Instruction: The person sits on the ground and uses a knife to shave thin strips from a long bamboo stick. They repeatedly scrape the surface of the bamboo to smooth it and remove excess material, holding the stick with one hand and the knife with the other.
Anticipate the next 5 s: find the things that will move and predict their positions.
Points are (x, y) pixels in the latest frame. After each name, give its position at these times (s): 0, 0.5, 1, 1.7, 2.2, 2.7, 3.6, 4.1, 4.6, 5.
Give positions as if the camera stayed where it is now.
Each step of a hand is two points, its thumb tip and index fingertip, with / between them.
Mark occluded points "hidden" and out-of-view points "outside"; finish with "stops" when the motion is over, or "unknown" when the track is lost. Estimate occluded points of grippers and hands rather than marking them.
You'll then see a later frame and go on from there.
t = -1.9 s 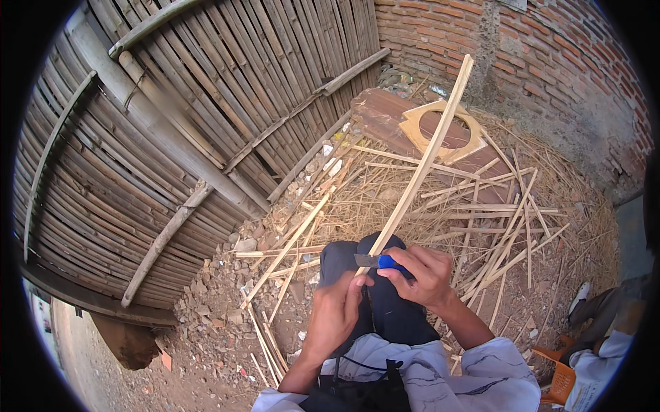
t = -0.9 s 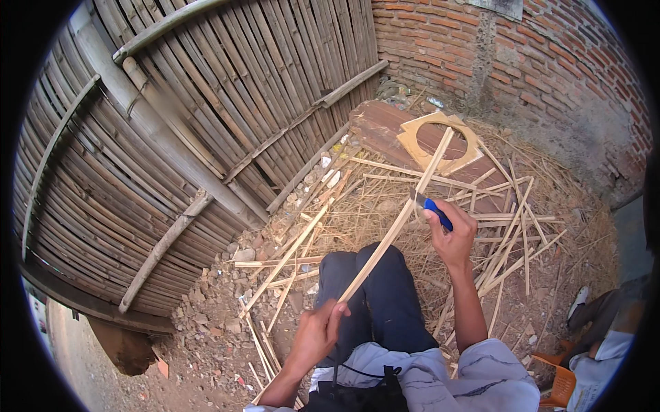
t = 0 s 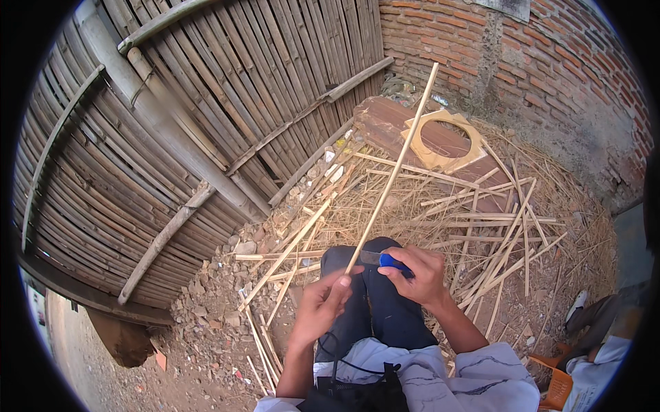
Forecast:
long flat bamboo strip: (390, 183) (408, 182) (403, 205) (386, 204) (397, 199) (394, 218) (401, 195) (410, 193) (395, 214) (385, 238)
blue-handled utility knife: (387, 261) (374, 269) (411, 228) (389, 255) (374, 271) (411, 228) (380, 262) (377, 268) (404, 228) (474, 146)
left hand: (347, 278)/(359, 270) (361, 282)/(364, 280) (355, 294)/(352, 281) (351, 289)/(344, 273) (367, 286)/(359, 272) (352, 297)/(348, 284) (354, 278)/(367, 276) (363, 285)/(365, 274) (349, 293)/(350, 280) (331, 308)/(333, 299)
right hand: (377, 269)/(388, 253) (369, 278)/(379, 261) (401, 239)/(412, 227) (386, 260)/(395, 246) (369, 280)/(378, 265) (407, 231)/(416, 220) (374, 270)/(384, 256) (372, 276)/(383, 262) (399, 233)/(409, 221) (469, 147)/(471, 149)

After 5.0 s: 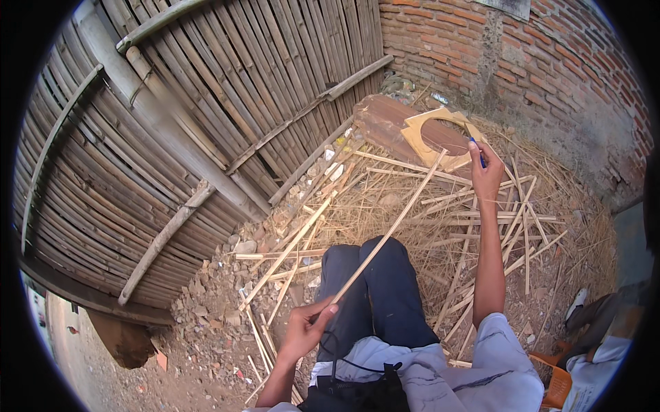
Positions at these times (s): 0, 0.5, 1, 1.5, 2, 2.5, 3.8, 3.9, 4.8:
long flat bamboo strip: (387, 237) (351, 217) (369, 206) (407, 198) (409, 200) (398, 204) (382, 219) (389, 214) (386, 241)
blue-handled utility knife: (474, 144) (434, 217) (439, 230) (445, 244) (388, 273) (378, 271) (394, 252) (381, 268) (418, 220)
left hand: (333, 307)/(335, 298) (326, 283)/(341, 290) (335, 277)/(345, 276) (363, 277)/(359, 287) (371, 281)/(366, 281) (368, 278)/(365, 276) (354, 283)/(351, 293) (362, 280)/(360, 287) (350, 297)/(343, 311)
right hand: (470, 146)/(471, 148) (431, 221)/(427, 218) (452, 316)/(458, 314) (444, 248)/(438, 249) (380, 284)/(389, 265) (375, 281)/(385, 263) (389, 258)/(396, 246) (376, 276)/(383, 262) (412, 226)/(420, 216)

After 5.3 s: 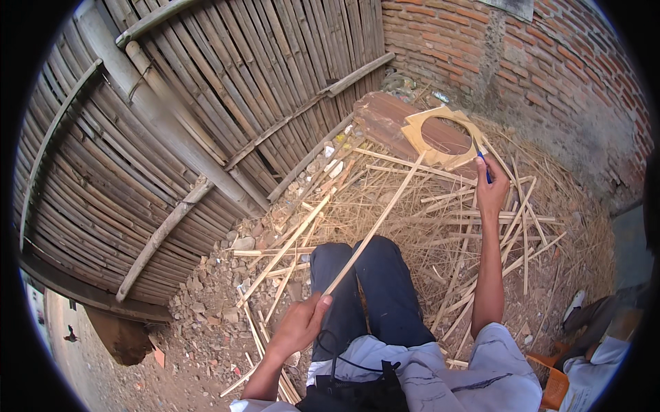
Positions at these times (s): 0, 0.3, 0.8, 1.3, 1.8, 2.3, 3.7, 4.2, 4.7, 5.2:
long flat bamboo strip: (358, 253) (369, 226) (396, 218) (385, 234) (372, 253) (392, 219) (379, 237) (402, 218) (396, 236) (373, 269)
blue-handled utility knife: (481, 157) (415, 223) (379, 268) (420, 219) (496, 145) (388, 260) (450, 201) (384, 269) (425, 226) (479, 165)
left hand: (328, 297)/(322, 307) (344, 280)/(337, 286) (367, 282)/(357, 286) (355, 291)/(344, 303) (341, 305)/(333, 313) (364, 285)/(353, 286) (349, 296)/(337, 303) (369, 284)/(365, 288) (361, 294)/(357, 303) (337, 308)/(329, 322)
right hand: (476, 161)/(477, 161) (412, 227)/(418, 218) (374, 276)/(384, 262) (409, 229)/(417, 219) (488, 144)/(489, 144) (382, 267)/(390, 253) (441, 206)/(444, 202) (377, 280)/(389, 262) (417, 231)/(427, 222) (476, 169)/(478, 169)

